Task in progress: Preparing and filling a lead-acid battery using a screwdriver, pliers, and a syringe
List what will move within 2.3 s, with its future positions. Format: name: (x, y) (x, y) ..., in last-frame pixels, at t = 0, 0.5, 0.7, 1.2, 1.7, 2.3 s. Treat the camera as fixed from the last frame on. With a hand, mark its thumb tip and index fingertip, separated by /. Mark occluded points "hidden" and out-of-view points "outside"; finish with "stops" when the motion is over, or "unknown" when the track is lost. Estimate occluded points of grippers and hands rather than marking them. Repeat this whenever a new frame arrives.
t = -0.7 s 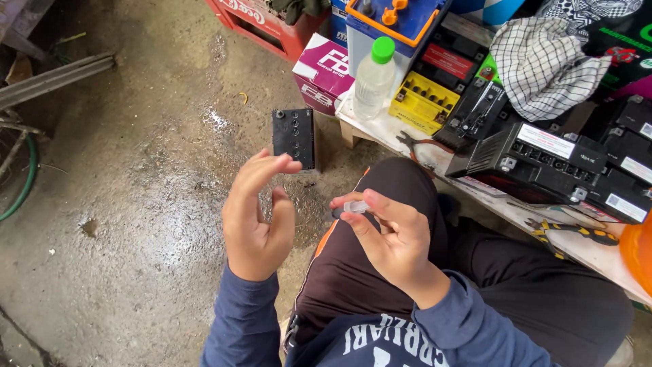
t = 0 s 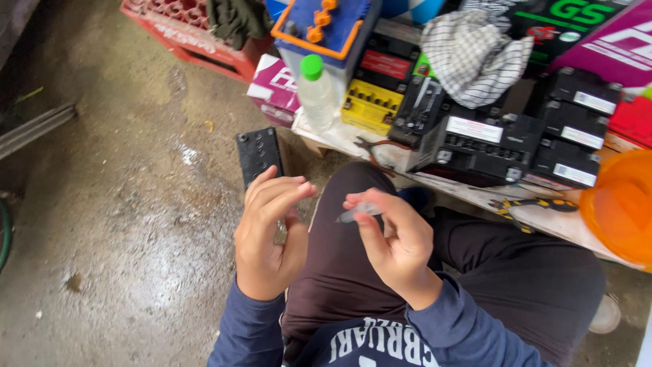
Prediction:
clear plastic syringe with needle: (361, 211) outside (648, 141) (624, 138) (574, 138) (562, 143)
left hand: (289, 206)/(308, 182) (448, 190)/(442, 138) (479, 195)/(463, 117) (485, 147)/(505, 111) (512, 149)/(543, 115) (540, 165)/(553, 152)
right hand: (354, 212)/(364, 190) outside outside outside/(641, 108) (589, 137)/(579, 112) (561, 148)/(566, 131)

